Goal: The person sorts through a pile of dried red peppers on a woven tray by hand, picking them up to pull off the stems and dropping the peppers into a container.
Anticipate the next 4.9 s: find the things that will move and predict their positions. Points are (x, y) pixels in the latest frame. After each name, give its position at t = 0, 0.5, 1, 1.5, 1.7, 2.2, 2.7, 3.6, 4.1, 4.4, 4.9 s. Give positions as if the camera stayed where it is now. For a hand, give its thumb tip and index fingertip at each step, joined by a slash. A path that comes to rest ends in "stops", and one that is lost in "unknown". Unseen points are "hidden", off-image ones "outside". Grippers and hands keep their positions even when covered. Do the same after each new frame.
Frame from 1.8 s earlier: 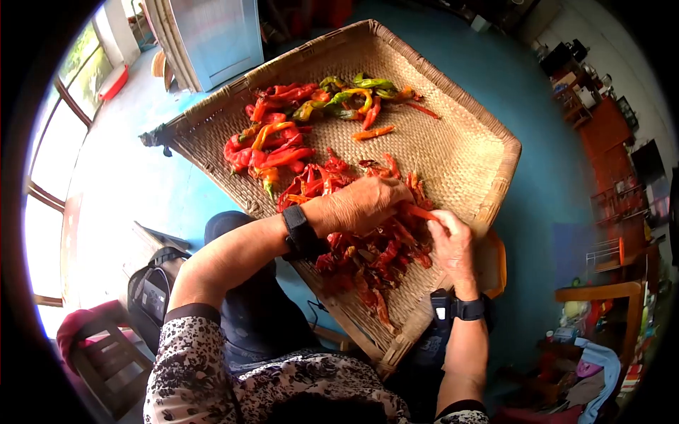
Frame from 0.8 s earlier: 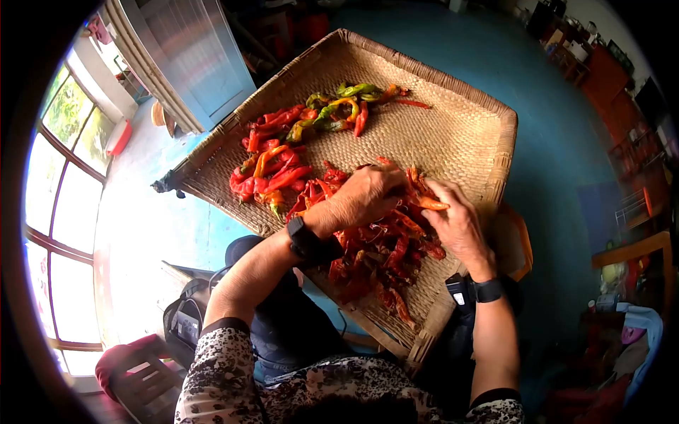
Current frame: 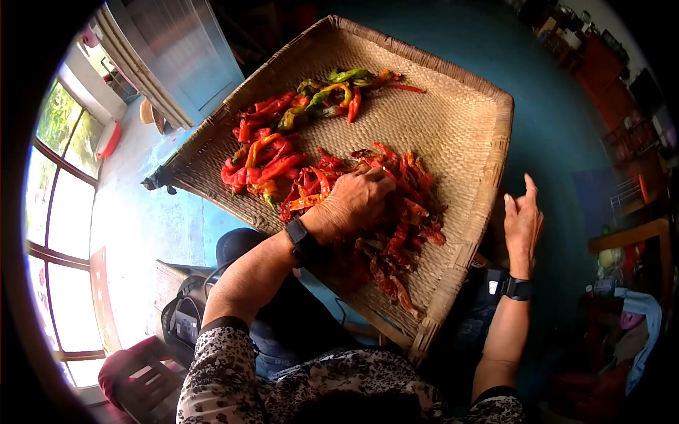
small dried red pepper: hidden (410, 194) (524, 187) hidden hidden hidden hidden hidden hidden hidden hidden
orange-red dried pepper: hidden hidden hidden (421, 180) (500, 158) hidden hidden hidden hidden hidden hidden
dried red pepper: hidden hidden hidden hidden hidden (390, 166) (502, 162) hidden hidden hidden hidden
thin dried red pepper: hidden hidden hidden hidden hidden hidden hidden hidden hidden (415, 188) (514, 181)
left hand: (390, 200)/(389, 187) (377, 170)/(375, 160) (386, 165)/(384, 159) (401, 194)/(404, 183) (392, 176)/(393, 169) (403, 176)/(401, 178) (391, 155)/(382, 167) (398, 162)/(399, 151) (375, 182)/(378, 175) (408, 196)/(410, 183) (327, 166)/(324, 161)
right hand: (511, 191)/(522, 176) (410, 195)/(415, 189) (519, 191)/(522, 186) (435, 175)/(433, 171) (519, 161)/(517, 155) (460, 189)/(465, 180) (487, 166)/(489, 171) (442, 177)/(441, 174) (512, 200)/(517, 193) (410, 197)/(413, 178) (529, 178)/(531, 174)

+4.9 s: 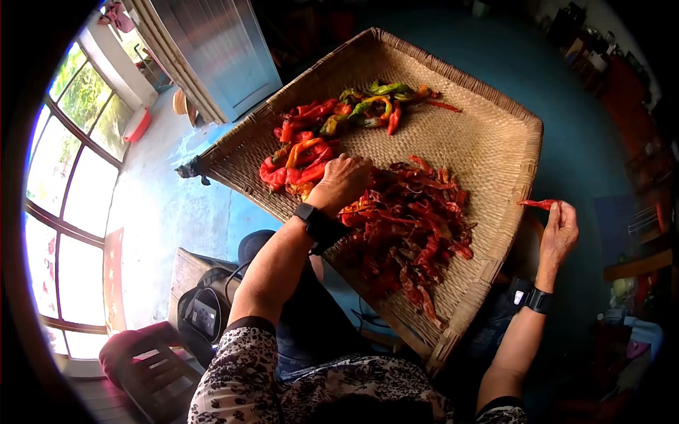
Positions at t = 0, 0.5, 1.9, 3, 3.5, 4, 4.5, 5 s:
dark red dried pepper: hidden hidden (440, 206) (448, 204) (538, 227) hidden hidden hidden
dried red pepper: hidden hidden hidden hidden hidden (453, 205) (530, 241) hidden
left hand: (366, 175)/(364, 169) (413, 186)/(417, 177) (433, 199)/(439, 192) (435, 208)/(435, 194) (419, 212)/(418, 205) (443, 216)/(437, 206) (423, 214)/(417, 208) (443, 212)/(443, 192)
right hand: (554, 202)/(556, 198) (450, 208)/(457, 177) (443, 212)/(447, 201) (452, 211)/(454, 205) (544, 226)/(552, 216) (461, 203)/(465, 194) (549, 220)/(558, 209) (461, 211)/(466, 204)

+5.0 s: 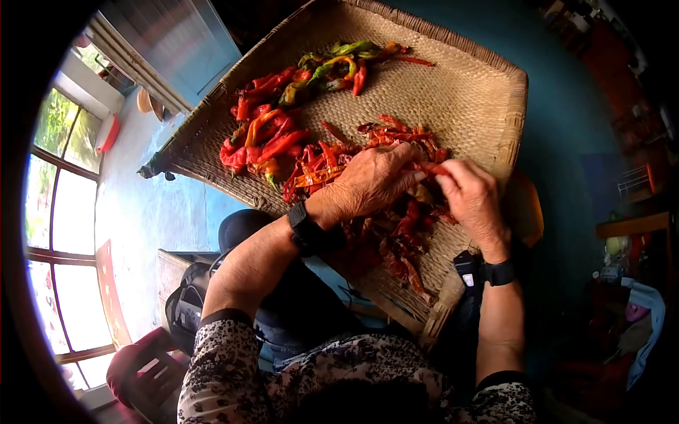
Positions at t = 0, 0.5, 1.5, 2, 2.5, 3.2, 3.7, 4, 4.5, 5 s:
small dried red pepper: hidden hidden hidden (438, 207) (531, 169) hidden hidden hidden hidden hidden
yellow-orange pepper: hidden hidden hidden (416, 161) (420, 156) (539, 152) hidden hidden hidden hidden
thin dried red pepper: hidden hidden hidden hidden hidden hidden hidden (409, 174) (526, 153) hidden
left hand: (419, 176)/(417, 152) (413, 218)/(422, 198) (410, 197)/(418, 185) (416, 171)/(413, 153) (417, 164)/(420, 157) (377, 151)/(382, 135) (374, 165)/(372, 153) (396, 176)/(395, 163) (400, 190)/(403, 183) (417, 180)/(411, 168)
right hand: (441, 173)/(445, 165) (534, 175)/(544, 163) (539, 183)/(548, 171) (438, 215)/(443, 201) (531, 173)/(536, 169) (522, 159)/(528, 163) (457, 176)/(458, 155) (413, 181)/(413, 158) (527, 168)/(533, 153) (423, 187)/(424, 162)

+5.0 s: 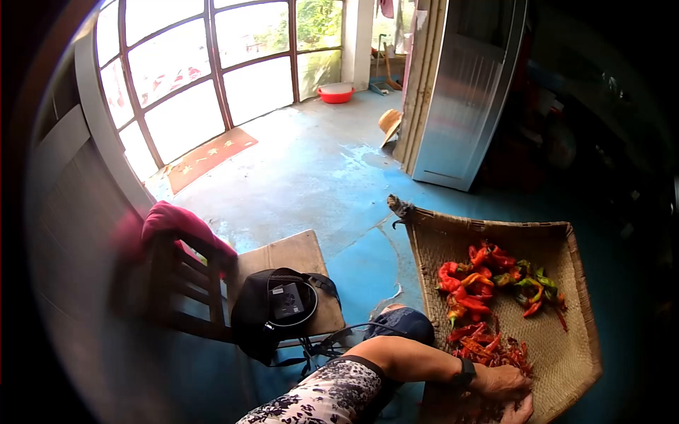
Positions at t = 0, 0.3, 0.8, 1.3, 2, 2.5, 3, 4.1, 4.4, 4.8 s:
pale orange dried pepper: outside outside outside outside (487, 420) (541, 406) hidden hidden hidden hidden
dried red pepper: hidden hidden hidden hidden hidden hidden hidden hidden (517, 356) (524, 387)
left hand: (518, 395)/(519, 387) (513, 387)/(513, 378) (494, 390)/(494, 382) (509, 377)/(524, 363) (483, 410)/(489, 403) (506, 403)/(511, 394) (483, 402)/(489, 398) (497, 381)/(503, 373) (497, 377)/(502, 371) (525, 384)/(530, 375)
right hand: (510, 400)/(522, 388) (517, 401)/(538, 385) (558, 408)/(571, 405) (529, 397)/(533, 392) (535, 407)/(540, 404) (548, 411)/(550, 409) (545, 408)/(556, 398) (526, 366)/(533, 361) (517, 360)/(525, 357) (512, 390)/(521, 382)

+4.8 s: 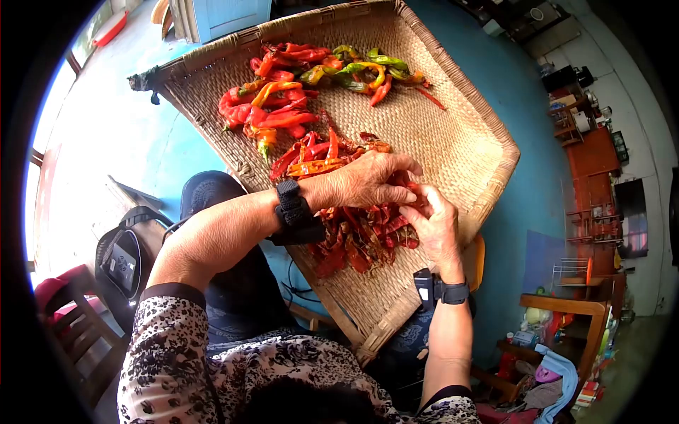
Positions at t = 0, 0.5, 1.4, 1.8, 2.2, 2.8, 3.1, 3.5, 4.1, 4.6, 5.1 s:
dried red pepper: (416, 195) (483, 197) hidden hidden hidden hidden hidden hidden hidden hidden hidden
orange-red dried pepper: hidden hidden (415, 174) (415, 174) (408, 172) (502, 228) hidden hidden hidden hidden hidden
small pale orange pepper: hidden hidden hidden hidden hidden (418, 196) (418, 196) (416, 193) (490, 238) hidden hidden
small yellow-green pepper: hidden hidden hidden hidden hidden (412, 187) (412, 187) (412, 187) (412, 187) (409, 186) (515, 226)
left hand: (414, 194)/(415, 177) (401, 199)/(410, 184) (381, 231)/(388, 230) (383, 232)/(387, 228) (383, 231)/(386, 225) (384, 226)/(391, 222) (382, 228)/(388, 224) (379, 229)/(383, 224) (382, 225)/(386, 221) stops
right hand: (403, 204)/(410, 188) (484, 213)/(489, 203) (416, 202)/(413, 197) (417, 199)/(421, 181) (413, 178)/(415, 167) (503, 230)/(510, 220) (446, 205)/(450, 186) (419, 198)/(417, 197) (507, 226)/(511, 222) (413, 196)/(410, 192) (509, 227)/(511, 221)

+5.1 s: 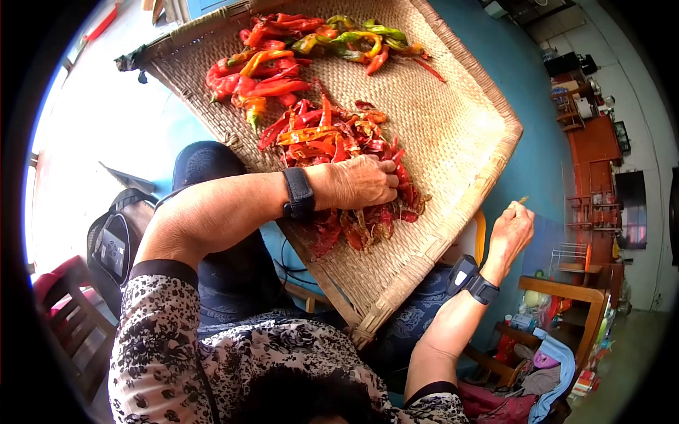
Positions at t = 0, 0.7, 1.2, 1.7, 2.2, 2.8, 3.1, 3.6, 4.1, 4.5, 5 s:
curved dried red pepper: hidden hidden (511, 174) (454, 161) (521, 180) hidden hidden hidden hidden hidden hidden
pointed orange-red pepper: hidden hidden (480, 193) (440, 192) (414, 172) (420, 137) (417, 146) (417, 149) (451, 156) (509, 194) hidden
left hand: (378, 194)/(382, 192) (390, 176)/(399, 166) (399, 161)/(408, 154) (407, 183)/(423, 156) (406, 179)/(397, 167) (407, 149)/(405, 138) (405, 154)/(405, 143) (410, 158)/(410, 149) (409, 161)/(410, 145) (375, 181)/(383, 165) (403, 156)/(406, 146)
right hand: (513, 203)/(515, 197) (415, 175)/(412, 169) (518, 187)/(518, 183) (473, 174)/(468, 166) (525, 190)/(528, 186) (395, 184)/(398, 163) (406, 180)/(407, 176) (500, 185)/(518, 179) (436, 162)/(438, 169) (504, 201)/(515, 197) (397, 160)/(402, 154)

